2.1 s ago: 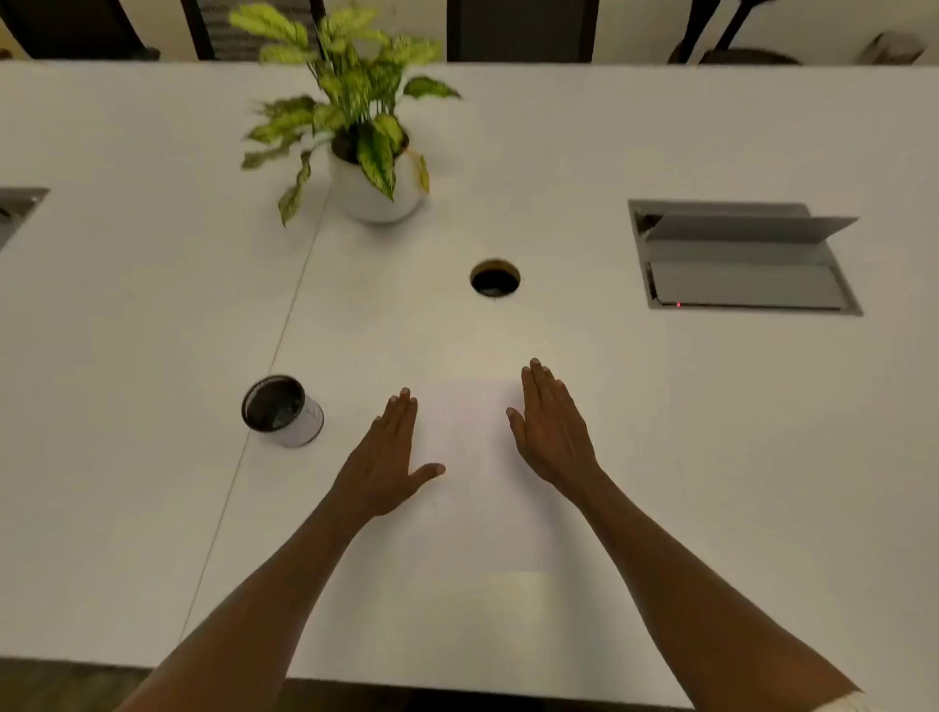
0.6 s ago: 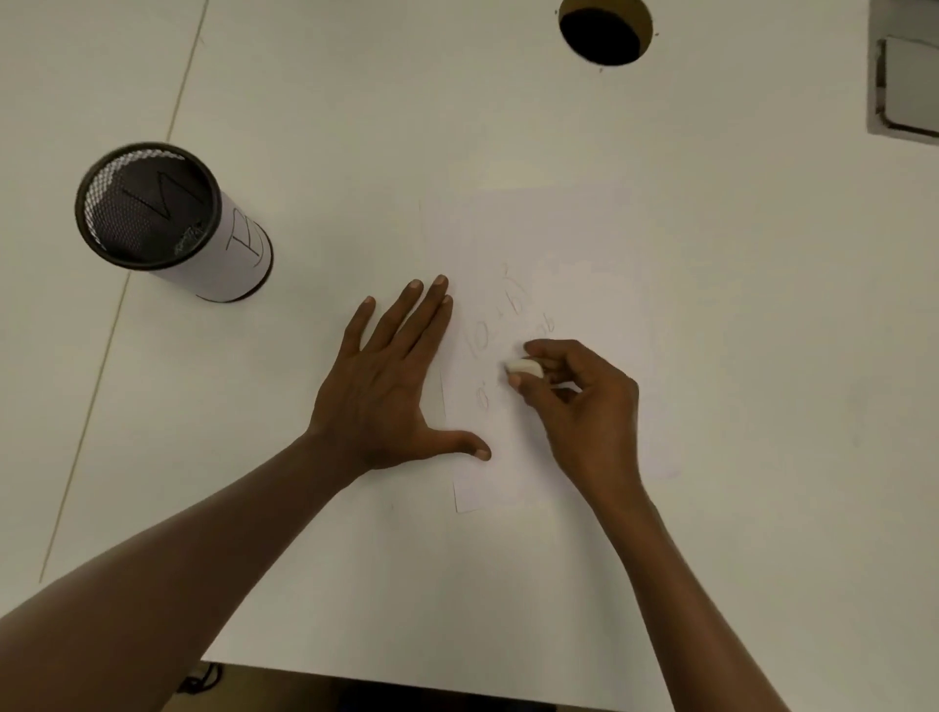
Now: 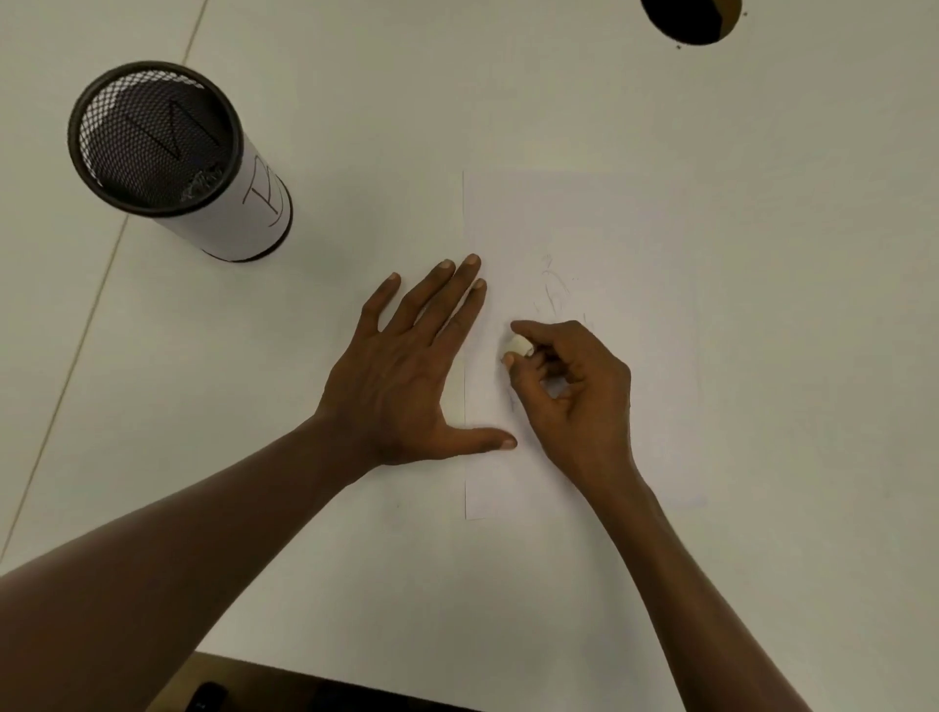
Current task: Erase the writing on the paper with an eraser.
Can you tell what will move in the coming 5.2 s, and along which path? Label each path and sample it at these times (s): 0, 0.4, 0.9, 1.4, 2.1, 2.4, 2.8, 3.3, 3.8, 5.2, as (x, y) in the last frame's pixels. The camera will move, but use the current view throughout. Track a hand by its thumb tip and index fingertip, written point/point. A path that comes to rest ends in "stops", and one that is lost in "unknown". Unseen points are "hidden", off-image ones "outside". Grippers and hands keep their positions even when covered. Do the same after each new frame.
small white eraser: (518, 348) (537, 352) (526, 391) (502, 365) (503, 371) (495, 337) (509, 353) (518, 332) (482, 349) (503, 414)
right hand: (517, 353)/(519, 329) (550, 352)/(540, 328) (532, 397)/(534, 376) (520, 350)/(503, 338) (522, 371)/(508, 360) (518, 347)/(503, 338) (532, 359)/(517, 349) (535, 328)/(528, 318) (496, 357)/(493, 351) (513, 414)/(514, 399)

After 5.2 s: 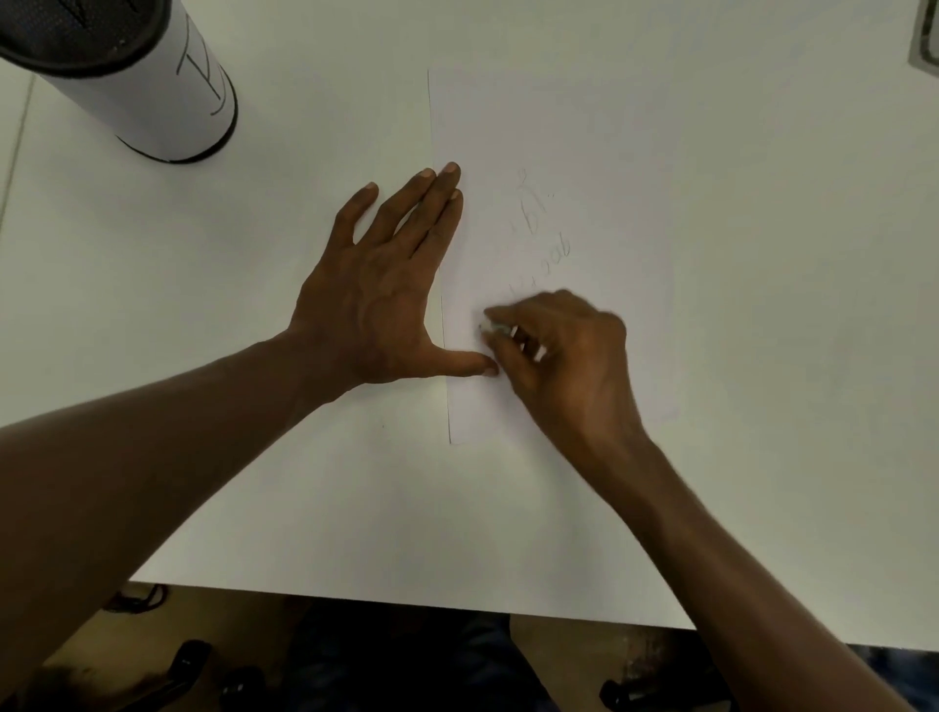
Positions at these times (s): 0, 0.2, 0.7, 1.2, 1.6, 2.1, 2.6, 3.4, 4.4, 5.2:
small white eraser: (489, 326) (499, 268) (499, 324) (544, 251) (506, 279) (539, 263) (543, 293) (576, 230) (537, 233) (594, 200)
left hand: (496, 354)/(446, 188) (497, 353)/(445, 186) (498, 352)/(445, 186) (497, 350)/(447, 182) (496, 350)/(445, 184) (498, 352)/(447, 185) (499, 336)/(451, 187) (540, 348)/(473, 208) stops
right hand: (497, 327)/(498, 311) (501, 283)/(500, 269) (503, 328)/(507, 314) (540, 274)/(542, 263) (500, 304)/(502, 290) (536, 269)/(537, 260) (540, 298)/(552, 286) (573, 240)/(573, 224) (537, 236)/(543, 213) (589, 218)/(589, 204)

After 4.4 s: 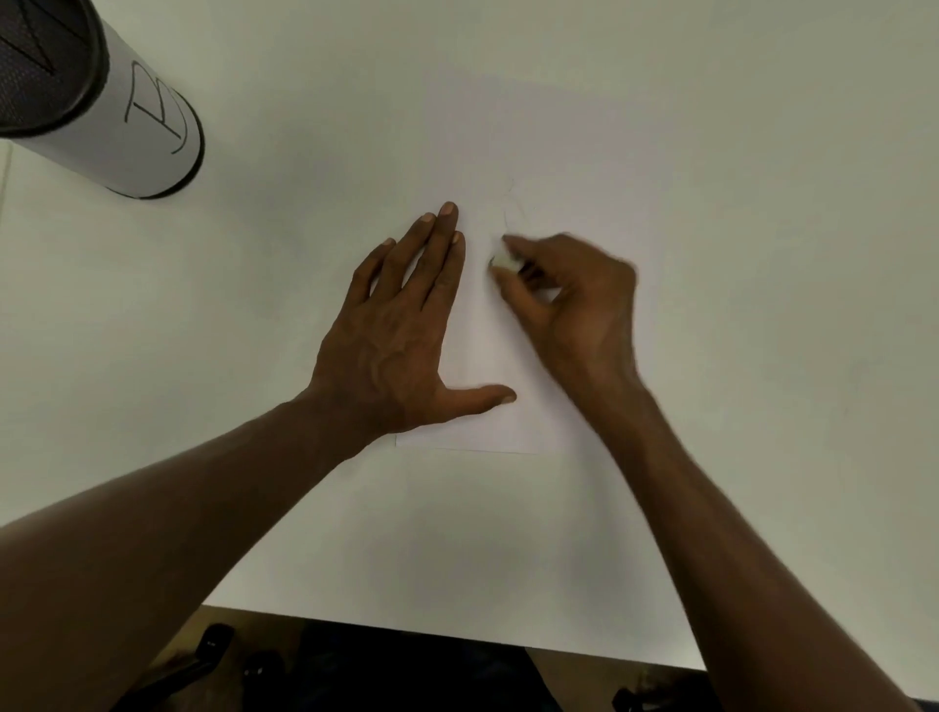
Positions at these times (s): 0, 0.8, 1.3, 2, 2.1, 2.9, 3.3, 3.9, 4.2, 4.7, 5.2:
small white eraser: (506, 258) (566, 222) (536, 292) (584, 196) (590, 195) (621, 211) (547, 251) (485, 277) (508, 189) (467, 252) (526, 159)
left hand: (510, 377)/(444, 231) (513, 378)/(445, 231) (511, 380)/(445, 234) (512, 378)/(445, 231) (512, 378)/(445, 228) (503, 365)/(440, 225) (510, 370)/(430, 221) (509, 370)/(420, 221) stops
right hand: (506, 261)/(513, 237) (561, 241)/(561, 227) (534, 296)/(538, 276) (582, 200)/(572, 189) (593, 194)/(580, 204) (612, 204)/(603, 187) (542, 251)/(538, 241) (484, 293)/(486, 265) (497, 214)/(505, 189) (462, 260)/(468, 234) (524, 167)/(533, 140)

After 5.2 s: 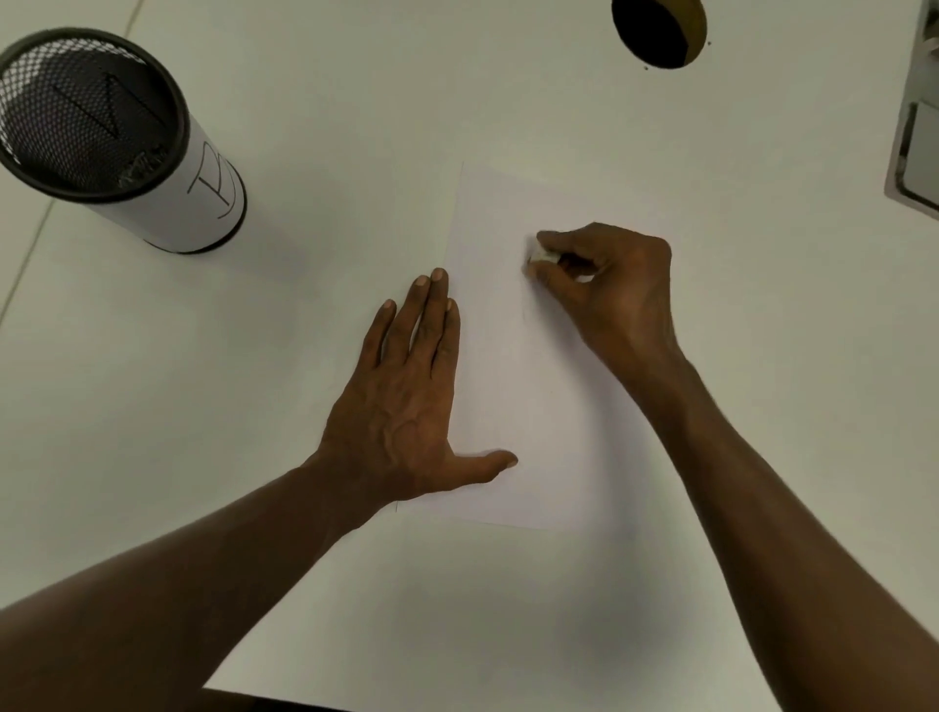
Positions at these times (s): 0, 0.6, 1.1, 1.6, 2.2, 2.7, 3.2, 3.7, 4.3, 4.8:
small white eraser: (540, 251) (527, 333) (527, 347) (532, 260) (539, 283) (542, 281) (545, 254) (503, 296) (577, 233) (572, 281)
left hand: (515, 440)/(439, 296) (510, 438)/(440, 297) (545, 400)/(485, 266) (537, 399)/(478, 266) (538, 402)/(482, 266) (539, 401)/(481, 267) (541, 402)/(477, 259) stops
right hand: (538, 258)/(547, 236) (521, 346)/(527, 324) (525, 356)/(532, 330) (558, 285)/(545, 280) (572, 277)/(554, 278) (580, 290)/(555, 286) (556, 265)/(549, 263) (506, 297)/(508, 291) (581, 239)/(583, 239) (579, 282)/(584, 267)

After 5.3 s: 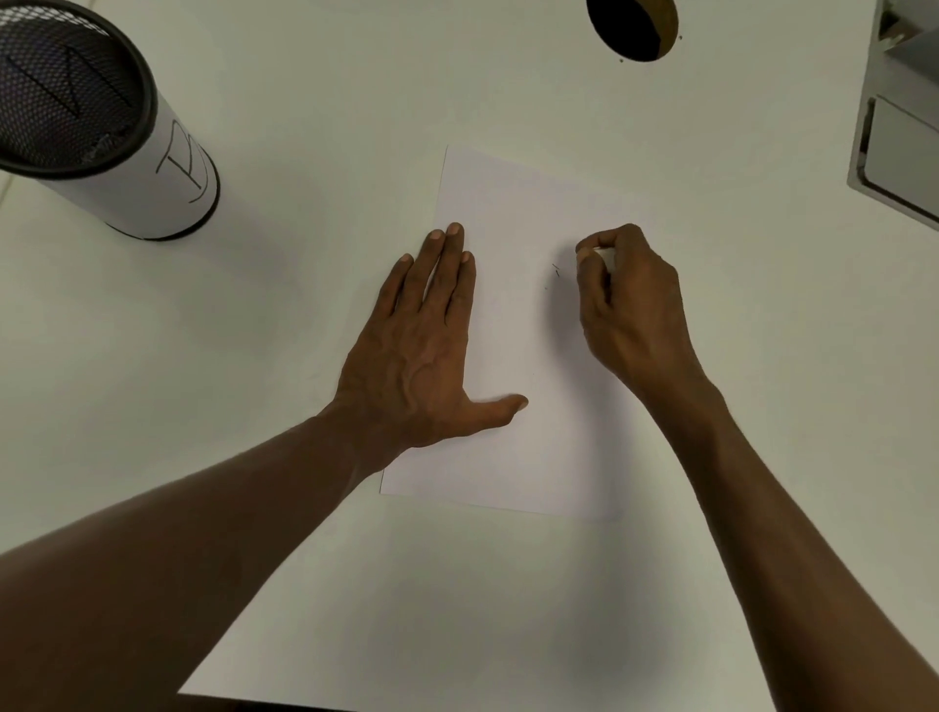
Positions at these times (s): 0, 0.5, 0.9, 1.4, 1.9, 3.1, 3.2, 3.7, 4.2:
white paper sheet: (522, 335) (523, 332) (523, 334) (526, 343) (570, 356) (532, 359) (527, 358) (527, 360) (537, 358)
small white eraser: (605, 258) (602, 258) (613, 265) (582, 290) (494, 282) (493, 294) (467, 336) (501, 346) (569, 319)
left hand: (523, 386)/(455, 249) (520, 380)/(455, 246) (517, 377)/(453, 247) (486, 407)/(426, 246) (476, 431)/(422, 264) (471, 419)/(435, 289) (469, 423)/(433, 290) (473, 431)/(435, 288) (476, 431)/(439, 287)
right hand: (599, 254)/(586, 258) (562, 236)/(619, 282) (594, 260)/(584, 261) (570, 297)/(574, 272) (490, 287)/(496, 273) (480, 313)/(487, 310) (463, 343)/(470, 332) (513, 341)/(518, 335) (572, 321)/(574, 317)

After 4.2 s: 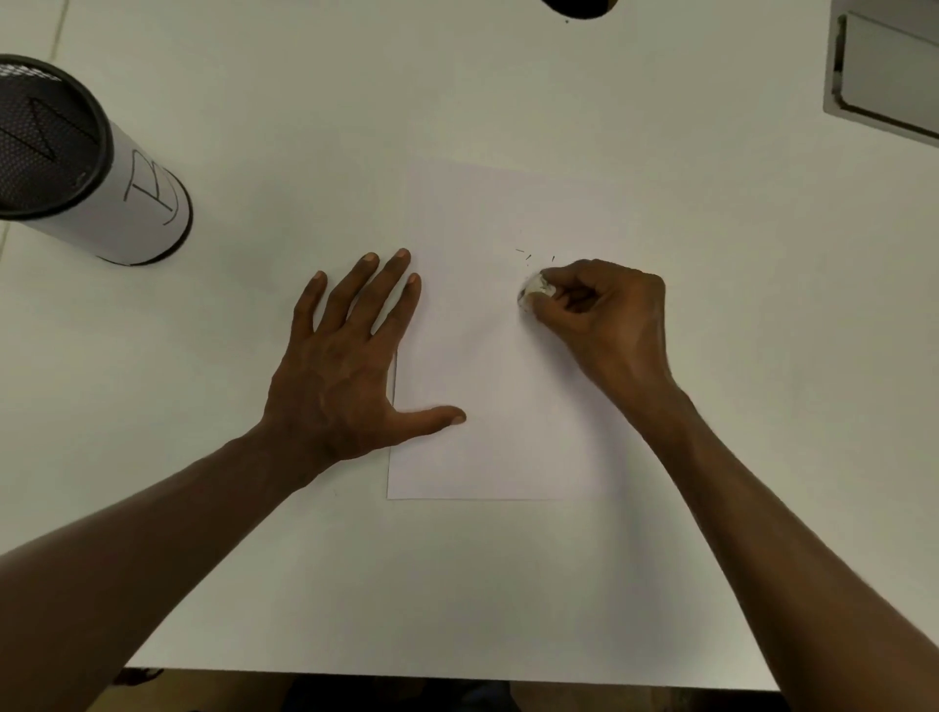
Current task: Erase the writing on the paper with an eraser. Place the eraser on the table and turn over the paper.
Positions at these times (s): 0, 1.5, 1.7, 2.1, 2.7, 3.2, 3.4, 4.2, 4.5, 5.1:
white paper sheet: (511, 332) (505, 329) (507, 332) (501, 336) (507, 343) (507, 343) (507, 343) (505, 350) (502, 354) (497, 393)
small white eraser: (536, 289) (548, 264) (544, 267) (531, 273) (538, 269) (657, 322) (665, 325) stops
left hand: (459, 408)/(409, 276) (458, 404)/(403, 278) (456, 402)/(404, 279) (451, 393)/(403, 279) (437, 379)/(368, 292) (421, 410)/(352, 378) (424, 433)/(357, 392) (435, 452)/(368, 415) (437, 458)/(381, 434) (445, 494)/(441, 516)
right hand: (540, 291)/(541, 287) (503, 253)/(554, 293) (522, 271)/(510, 272) (503, 269)/(523, 284) (554, 272)/(554, 262) (644, 341)/(674, 323) (607, 391)/(618, 359) (555, 433)/(603, 413) (552, 432)/(606, 405) (574, 527)/(575, 585)

